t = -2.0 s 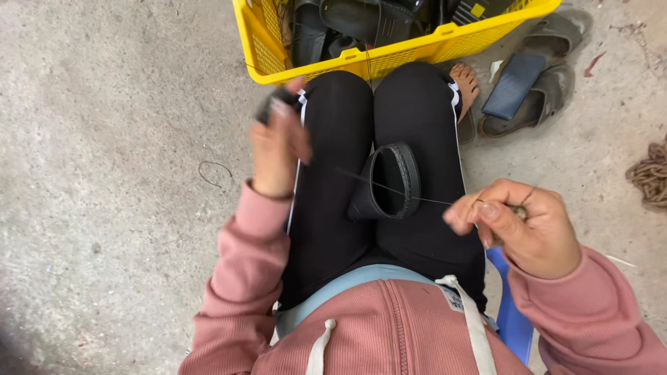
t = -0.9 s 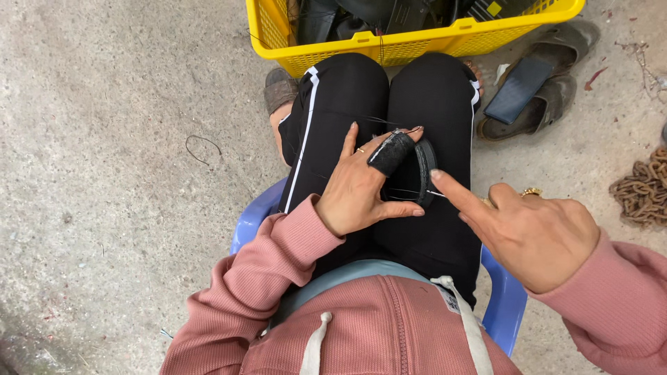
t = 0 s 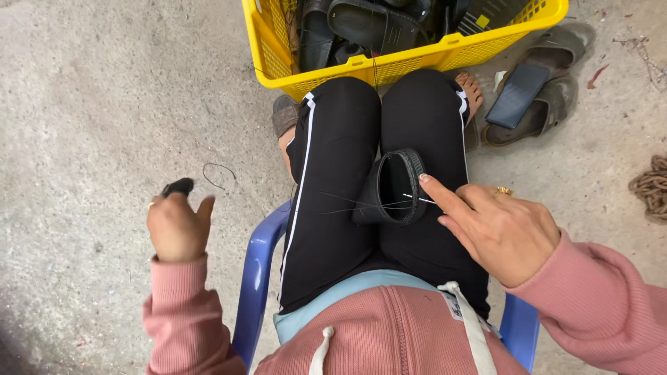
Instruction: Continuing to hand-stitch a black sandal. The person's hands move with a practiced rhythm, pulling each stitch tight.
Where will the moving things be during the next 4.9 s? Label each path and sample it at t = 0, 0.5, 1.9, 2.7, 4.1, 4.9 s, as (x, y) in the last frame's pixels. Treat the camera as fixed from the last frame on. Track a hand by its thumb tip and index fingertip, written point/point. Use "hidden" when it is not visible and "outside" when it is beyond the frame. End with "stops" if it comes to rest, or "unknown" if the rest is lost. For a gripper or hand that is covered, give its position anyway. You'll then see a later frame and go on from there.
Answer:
black rubber sandal: (394, 189) (401, 179) (407, 179) (397, 184) stops
wooden-handled stitching awl: (435, 203) (435, 202) (465, 223) (625, 149) (600, 193) (457, 207)
black stitching thread: (339, 205) (397, 204) (386, 176) (446, 182) (474, 194) (395, 200)
left hand: (212, 198)/(188, 185) (399, 268)/(398, 260) (409, 211)/(411, 197) (351, 224)/(382, 228) (397, 229)/(400, 178) (417, 222)/(401, 149)
right hand: (443, 218)/(428, 182) (453, 220)/(427, 181) (437, 223)/(448, 216) (610, 136)/(626, 100) (567, 182)/(546, 179) (463, 224)/(436, 196)

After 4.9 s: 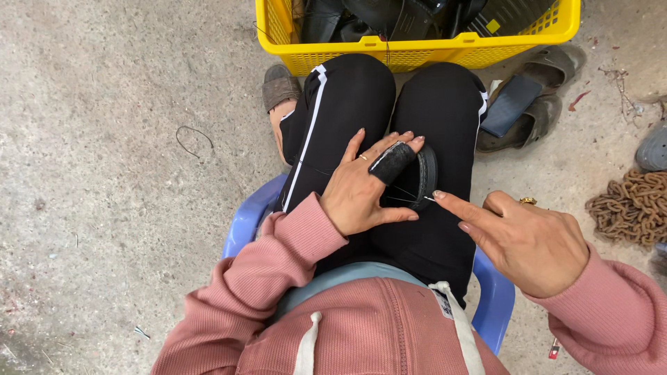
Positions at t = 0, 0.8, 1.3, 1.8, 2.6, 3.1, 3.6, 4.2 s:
wooden-handled stitching awl: (459, 208) (450, 207) (458, 212) (458, 212) (441, 203) (466, 209) (486, 270) hidden
black stitching thread: (401, 195) (401, 195) (401, 195) (402, 194) (402, 192) (437, 202) (447, 211) (429, 210)
left hand: (419, 219)/(418, 143) (422, 217)/(425, 141) (420, 212)/(422, 140) (400, 205)/(397, 178) (394, 194)/(401, 174) (414, 224)/(432, 170) (376, 154)/(393, 134) (452, 300)/(478, 281)
right hand: (465, 226)/(443, 196) (458, 244)/(460, 224) unknown

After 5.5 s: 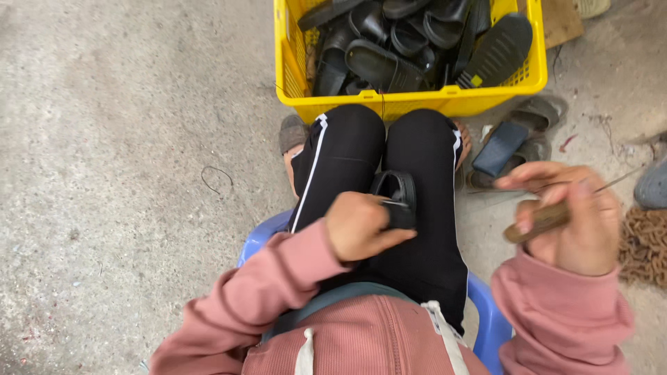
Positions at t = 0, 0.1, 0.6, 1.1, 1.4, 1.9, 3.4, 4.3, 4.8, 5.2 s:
black rubber sandal: (395, 195) (395, 195) (385, 172) (397, 179) (400, 186) (410, 194) (401, 181) (400, 178) (401, 183) (401, 183)
wooden-handled stitching awl: (550, 216) (564, 214) (427, 173) (436, 182) (483, 200) (444, 228) (431, 217) (524, 278) (467, 242) (545, 242)
black stitching thread: (459, 196) (383, 207) (341, 205) (399, 203) (350, 196) (392, 209) (399, 205) (446, 229) (413, 212) (443, 203)
left hand: (400, 221)/(369, 214) (305, 190)/(300, 165) (277, 182)/(277, 166) (384, 237)/(392, 223) (297, 196)/(302, 189) (411, 230)/(417, 163) (389, 218)/(398, 200) (405, 209)/(425, 181) (385, 218)/(374, 205) (414, 242)/(431, 199)
right hand: (564, 187)/(540, 204) (571, 160)/(550, 166) (417, 169)/(415, 160) (417, 173)/(419, 163) (472, 214)/(467, 192) (451, 242)/(430, 213) (445, 222)/(424, 195) (543, 293)/(499, 257) (439, 228)/(440, 235) (520, 232)/(520, 195)

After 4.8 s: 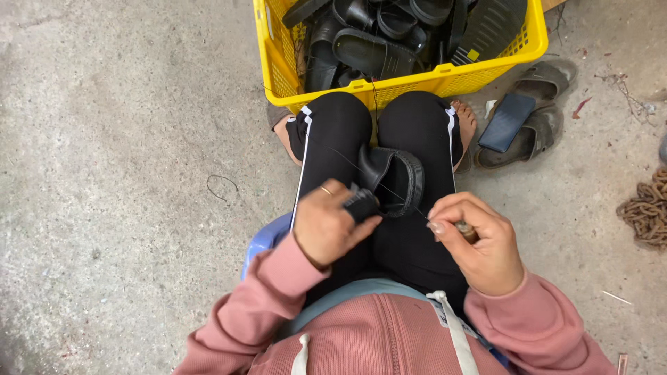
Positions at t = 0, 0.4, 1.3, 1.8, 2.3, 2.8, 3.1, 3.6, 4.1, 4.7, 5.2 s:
wooden-handled stitching awl: (465, 231) (550, 224) (507, 206) (528, 217) (488, 191) (453, 206) (449, 207) (441, 203) (441, 206) (441, 208) (519, 269)
black stitching thread: (406, 204) (435, 193) (438, 195) (381, 165) (351, 188) (390, 196) (390, 196) (390, 196) (386, 201) (400, 201) (445, 220)
left hand: (377, 213)/(365, 200) (401, 238)/(417, 191) (277, 95)/(302, 84) (411, 205)/(380, 205) (264, 157)/(260, 143) (408, 216)/(405, 150) (408, 217)/(405, 150) (413, 215)/(409, 150) (376, 211)/(368, 216) (394, 210)/(397, 163) (399, 191)/(420, 178)
right hand: (434, 219)/(436, 226) (523, 215)/(520, 175) (510, 182)/(500, 214) (487, 193)/(485, 197) (490, 150)/(498, 151) (466, 220)/(447, 195) (465, 223)/(440, 200) (447, 215)/(425, 195) (446, 218)/(431, 191) (443, 220)/(423, 191) (521, 284)/(497, 249)

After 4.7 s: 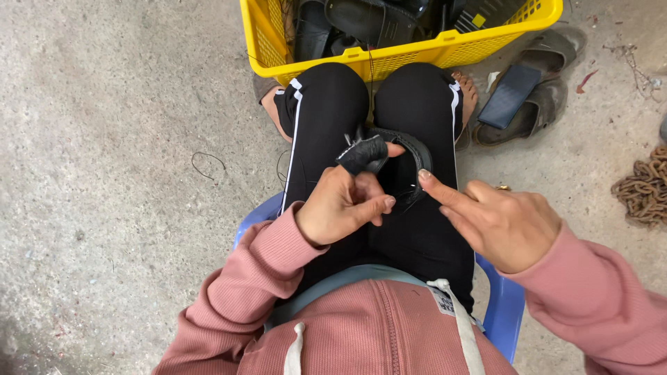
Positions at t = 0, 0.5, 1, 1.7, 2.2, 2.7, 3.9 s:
black rubber sandal: (401, 166) (396, 161) (399, 165) (406, 164) (392, 164) (392, 164) (381, 161)
wooden-handled stitching awl: (444, 199) (524, 264) (458, 216) (473, 223) (477, 209) (481, 196) (428, 185)
black stitching thread: (401, 194) (449, 212) (417, 203) (443, 191) (440, 185) (420, 184) (385, 204)
left hand: (395, 204)/(399, 152) (400, 182)/(424, 169) (399, 202)/(405, 163) (430, 189)/(419, 188) (365, 195)/(339, 162) (256, 60)/(280, 46) (356, 219)/(351, 211)
right hand: (446, 211)/(426, 181) (526, 280)/(503, 242) (428, 206)/(426, 203) (467, 183)/(463, 199) (614, 152)/(632, 117) (468, 187)/(458, 202) (402, 186)/(404, 154)

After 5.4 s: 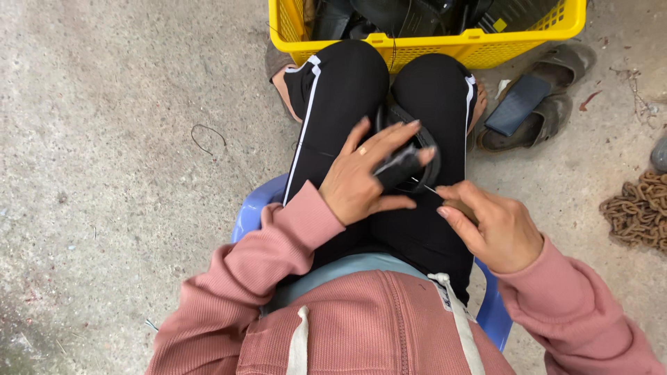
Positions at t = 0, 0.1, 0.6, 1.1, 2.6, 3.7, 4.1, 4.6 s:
wooden-handled stitching awl: (456, 204) (459, 204) (447, 199) (563, 256) (477, 211) (481, 195) (456, 193) (465, 192)
black stitching thread: (328, 155) (401, 182) (409, 189) (465, 204) (436, 193) (333, 153) (393, 169) (406, 156)
left hand: (416, 202)/(425, 150) (396, 196)/(403, 168) (409, 195)/(420, 153) (423, 186)/(444, 168) (392, 202)/(390, 180) (295, 119)/(293, 111) (353, 148)/(366, 126) (423, 195)/(434, 137)
right hand: (446, 210)/(445, 192) (448, 210)/(451, 191) (443, 204)/(436, 175) (548, 267)/(521, 228) (451, 201)/(458, 173) (479, 205)/(466, 178) (469, 205)/(446, 178) (459, 204)/(443, 177)

